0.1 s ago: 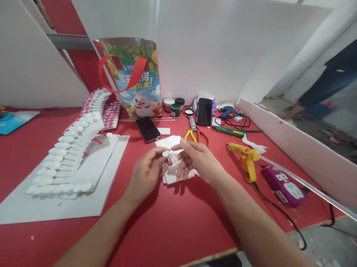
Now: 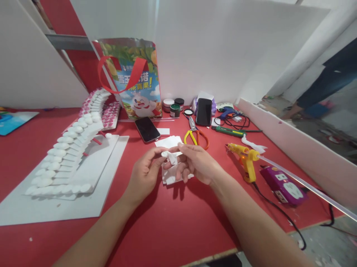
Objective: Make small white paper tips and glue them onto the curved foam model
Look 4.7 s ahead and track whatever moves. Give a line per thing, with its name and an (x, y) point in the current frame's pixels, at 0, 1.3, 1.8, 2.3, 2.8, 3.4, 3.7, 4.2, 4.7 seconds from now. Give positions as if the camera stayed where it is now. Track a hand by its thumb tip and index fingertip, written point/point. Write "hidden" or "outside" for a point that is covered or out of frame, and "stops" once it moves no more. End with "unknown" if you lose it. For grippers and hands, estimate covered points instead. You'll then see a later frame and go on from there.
left hand: (164, 155)/(168, 152) (164, 156)/(170, 153) (168, 156)/(170, 152) (166, 155)/(169, 152) (164, 156)/(170, 152) (166, 157)/(170, 152) (169, 157)/(171, 153) (169, 160)/(169, 155) (170, 162)/(174, 158)
right hand: (174, 142)/(170, 151) (168, 153)/(174, 158) (172, 155)/(174, 159) (169, 156)/(171, 162) (169, 154)/(175, 157) (168, 157)/(172, 159) (173, 158)/(174, 160) (174, 161)/(173, 163) (173, 162)/(173, 162)

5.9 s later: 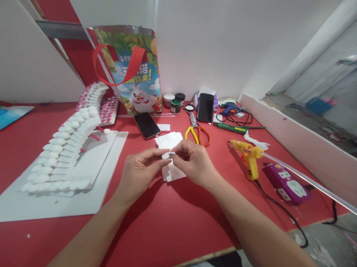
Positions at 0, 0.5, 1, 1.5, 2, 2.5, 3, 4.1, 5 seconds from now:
yellow hot glue gun: (249, 151) (249, 151) (249, 151) (249, 151) (249, 151) (249, 151) (249, 151) (249, 151) (209, 149)
left hand: (174, 157)/(171, 151) (171, 158)/(170, 152) (173, 156)/(170, 153) (172, 159)/(166, 157) (172, 159)/(170, 158) (170, 158)/(170, 156) (171, 155)/(171, 153) (168, 154)/(163, 149) (172, 148)/(168, 150)
right hand: (172, 157)/(173, 158) (173, 158)/(170, 161) (173, 151)/(173, 155) (169, 160)/(167, 157) (171, 158)/(172, 159) (161, 161)/(171, 157) (170, 154)/(173, 154) (237, 185)/(240, 192) (203, 157)/(198, 165)

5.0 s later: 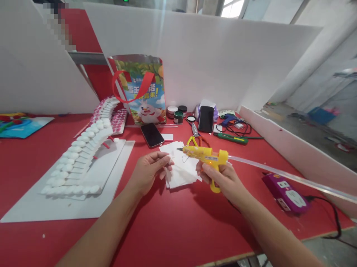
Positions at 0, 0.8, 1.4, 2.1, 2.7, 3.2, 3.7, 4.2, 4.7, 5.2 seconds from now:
yellow hot glue gun: (208, 157) (202, 163) (200, 165) (202, 163) (223, 156) (236, 149) stops
right hand: (202, 165)/(198, 173) (195, 169)/(199, 180) (194, 171)/(190, 174) (195, 170)/(196, 178) (216, 160)/(220, 174) (228, 151)/(236, 164) (236, 173)/(241, 163) (182, 164)/(169, 152) (184, 167)/(174, 152) (184, 166)/(172, 152)

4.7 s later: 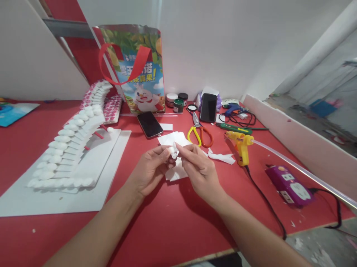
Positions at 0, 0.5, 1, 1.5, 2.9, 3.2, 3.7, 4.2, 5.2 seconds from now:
left hand: (175, 150)/(175, 152) (175, 149)/(176, 150) (175, 148)/(175, 148) (174, 148)/(175, 149) (182, 154)/(179, 157) (182, 156)/(178, 156) (184, 162)/(178, 156) (182, 159)/(176, 153) (178, 154)/(175, 155)
right hand: (185, 160)/(175, 143) (186, 159)/(173, 143) (183, 160)/(173, 143) (183, 162)/(172, 143) (185, 156)/(179, 155) (185, 157)/(180, 157) (187, 157)/(183, 153) (191, 154)/(184, 155) (193, 145)/(196, 155)

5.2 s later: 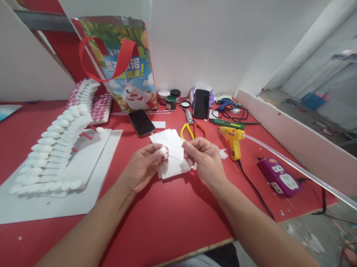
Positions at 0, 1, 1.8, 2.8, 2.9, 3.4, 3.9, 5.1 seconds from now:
small white paper tip: (165, 151) (160, 152) (160, 150) (172, 163) (172, 163) (173, 164) (176, 165) (162, 149)
scissors with red and yellow handles: (190, 123) hidden (238, 137) (204, 189) (204, 189) (203, 189) (214, 187) (206, 149)
left hand: (167, 151)/(166, 152) (162, 150)/(163, 151) (161, 151)/(160, 149) (180, 170)/(171, 161) (180, 171)/(172, 162) (180, 171)/(172, 163) (181, 170)/(173, 163) (163, 148)/(161, 146)

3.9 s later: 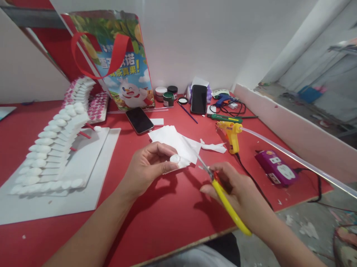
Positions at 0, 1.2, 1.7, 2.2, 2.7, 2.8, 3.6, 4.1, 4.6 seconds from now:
small white paper tip: (175, 159) (161, 144) (163, 146) (162, 145) (167, 152) (171, 155) (171, 150) (167, 147) (164, 143)
scissors with red and yellow handles: (214, 179) (205, 141) (205, 141) (205, 141) (205, 141) (205, 141) (205, 141) (202, 143) (220, 137)
left hand: (180, 164)/(172, 157) (162, 143)/(160, 142) (166, 144)/(162, 145) (164, 143)/(161, 144) (168, 152)/(168, 149) (175, 156)/(172, 151) (174, 152)/(170, 145) (170, 148)/(164, 144) (167, 145)/(164, 141)
right hand: (201, 182)/(210, 175) (176, 147)/(158, 143) (175, 150)/(159, 147) (182, 144)/(169, 135) (180, 133)/(186, 147) (189, 126)/(191, 147) (181, 134)/(185, 148) (209, 155)/(208, 148) (209, 148)/(215, 139)

